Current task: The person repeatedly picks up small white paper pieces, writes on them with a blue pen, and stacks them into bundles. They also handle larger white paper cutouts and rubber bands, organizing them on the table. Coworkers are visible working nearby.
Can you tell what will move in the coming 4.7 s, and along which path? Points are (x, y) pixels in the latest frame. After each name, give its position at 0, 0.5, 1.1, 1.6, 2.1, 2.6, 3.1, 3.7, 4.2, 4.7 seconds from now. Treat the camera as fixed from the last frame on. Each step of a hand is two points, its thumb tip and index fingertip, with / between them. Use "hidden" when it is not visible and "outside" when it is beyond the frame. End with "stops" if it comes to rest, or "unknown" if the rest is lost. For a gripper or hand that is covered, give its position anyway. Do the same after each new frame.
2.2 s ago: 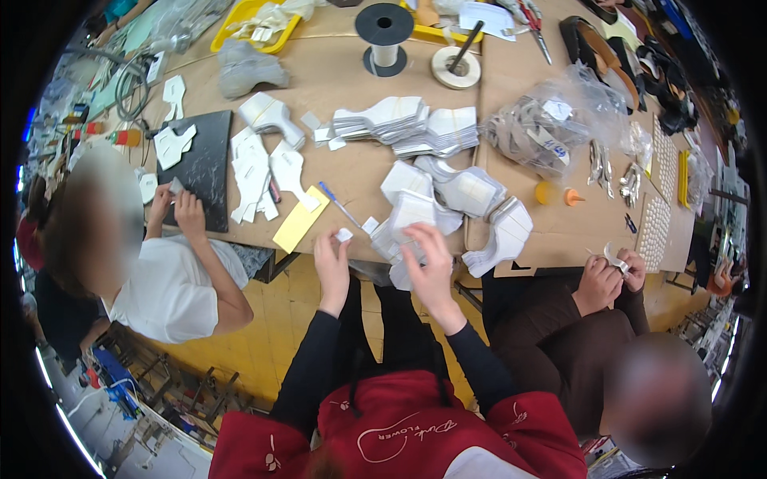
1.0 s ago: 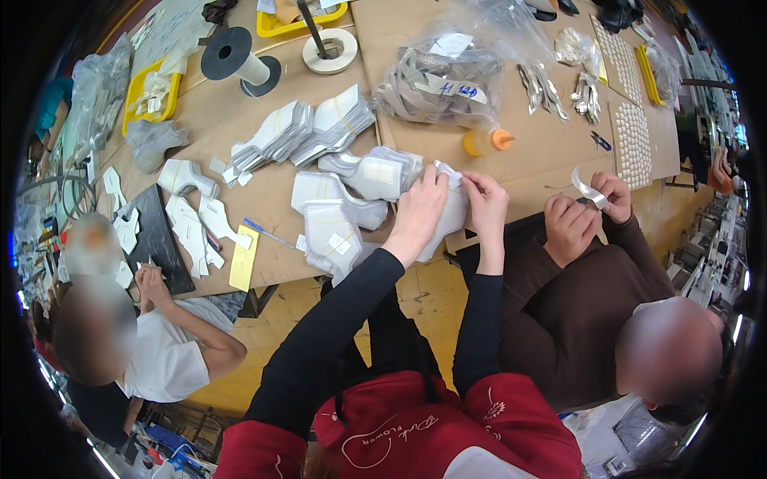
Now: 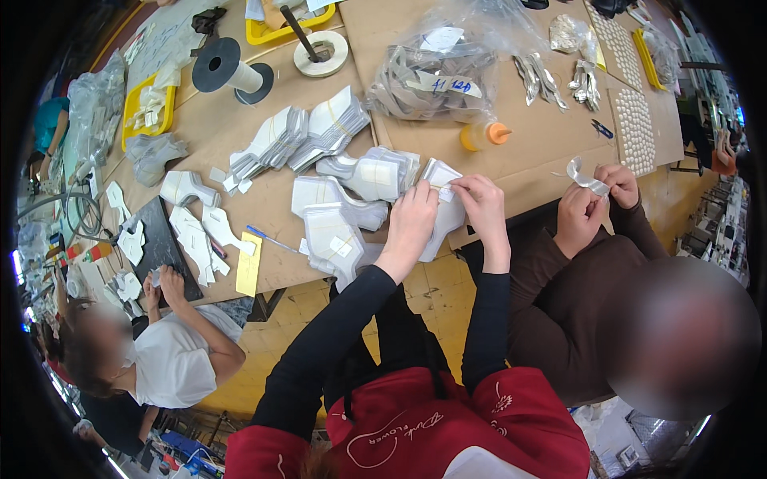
banded bundle of white cutouts: (443, 208) (444, 209) (443, 207) (442, 206) (437, 221) (357, 243) (302, 290) (273, 300) (295, 309) (338, 342)
small white paper label: (446, 194) (448, 200) (448, 200) (445, 199) (447, 230) (382, 261) (304, 296) (267, 298) (295, 314) hidden
left hand: (434, 205)/(430, 200) (435, 208)/(434, 201) (439, 206)/(435, 202) (434, 205)/(422, 185) (446, 240)/(424, 210) (374, 265)/(338, 242) (299, 308)/(280, 273) (266, 310)/(258, 281) (301, 327)/(283, 288) (344, 360)/(331, 323)
right hand: (458, 189)/(456, 185) (455, 195)/(456, 191) (453, 196)/(453, 192) (454, 195)/(453, 190) (458, 225)/(455, 218) (375, 260)/(376, 253) (353, 261)/(357, 267) (409, 249)/(420, 271) (329, 317)/(341, 238) (334, 353)/(328, 326)

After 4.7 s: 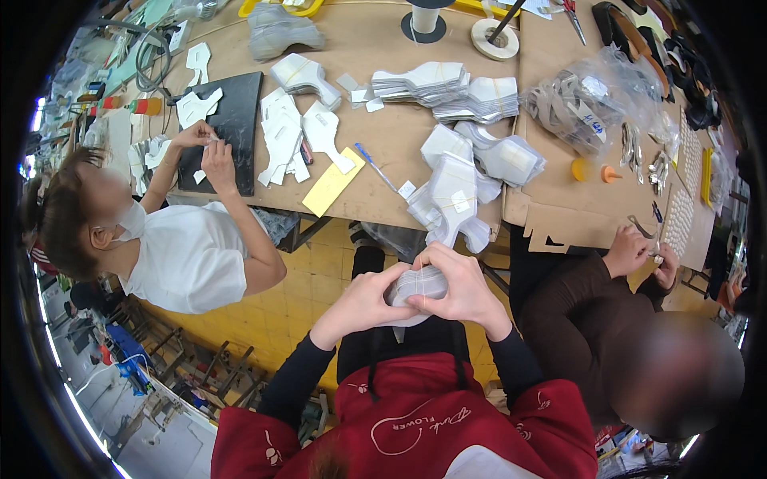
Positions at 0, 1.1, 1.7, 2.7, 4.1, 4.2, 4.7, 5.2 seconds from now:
banded bundle of white cutouts: (417, 291) (394, 253) (390, 246) (391, 273) (403, 247) (386, 234) hidden hidden
banded bundle of white cutouts: (454, 195) (512, 225) (412, 240) (426, 284) (426, 254) (405, 238) hidden hidden
banded bundle of white cutouts: (425, 207) (425, 207) (444, 214) (452, 298) (427, 242) (409, 232) hidden hidden
clear plastic bag of cutouts: (395, 238) (395, 238) (395, 238) (395, 238) (371, 217) (371, 226) (392, 226) (390, 235)
left hand: (416, 312)/(412, 270) (364, 237)/(386, 233) (359, 236)/(392, 223) (394, 290)/(380, 276) (351, 235)/(348, 225) (349, 240)/(347, 230) (358, 234)/(356, 226) (359, 243)/(361, 237)
right hand: (416, 300)/(423, 270) (527, 225)/(505, 200) (450, 244)/(475, 201) (419, 325)/(418, 307) (423, 272)/(425, 260) (407, 256)/(411, 245) (416, 250)/(434, 228) (434, 234)/(442, 223)

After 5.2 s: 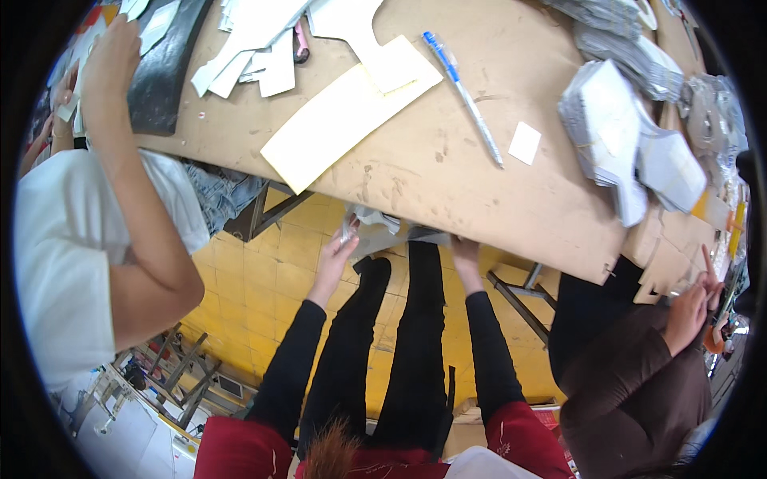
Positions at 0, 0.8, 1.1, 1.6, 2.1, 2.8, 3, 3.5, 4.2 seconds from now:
banded bundle of white cutouts: (603, 129) (603, 129) (603, 129) (603, 129) (536, 328) hidden hidden hidden hidden
small white paper label: (524, 143) (524, 143) (524, 143) (524, 143) (524, 143) (524, 143) (524, 143) (518, 153) (654, 181)
clear plastic bag of cutouts: (395, 230) (371, 250) (397, 249) (403, 239) (402, 232) (401, 237) (401, 239) (398, 244) (672, 330)
left hand: (355, 240)/(357, 230) (347, 234)/(351, 227) (347, 247)/(341, 232) (356, 230)/(347, 214) (356, 238)/(348, 220) (358, 246)/(354, 228) (356, 244)/(354, 234) (387, 249)/(380, 246) unknown
right hand: (453, 236)/(465, 222) (414, 233)/(428, 229) (446, 258)/(464, 266) (595, 202)/(633, 182) (532, 348)/(535, 300) (420, 303)/(420, 284) (470, 307)/(466, 293) (505, 164)/(510, 135) (637, 183)/(636, 175)

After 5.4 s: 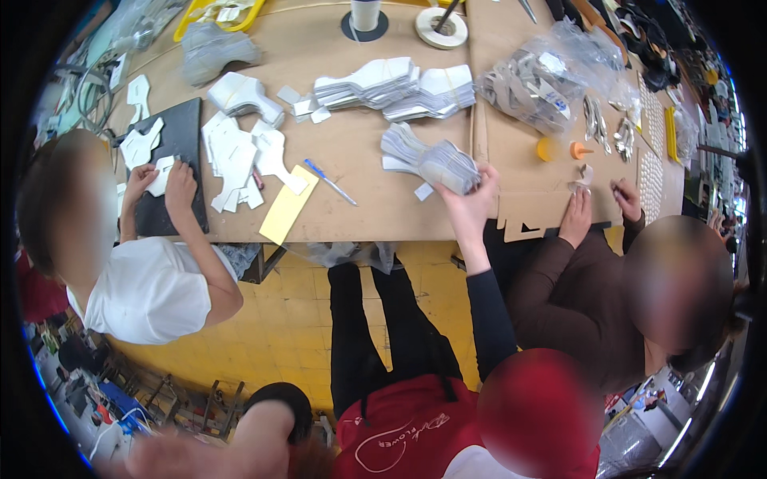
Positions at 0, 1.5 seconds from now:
banded bundle of white cutouts: (436, 163) (354, 257)
right hand: (435, 183)/(472, 163) (393, 277)/(396, 269)

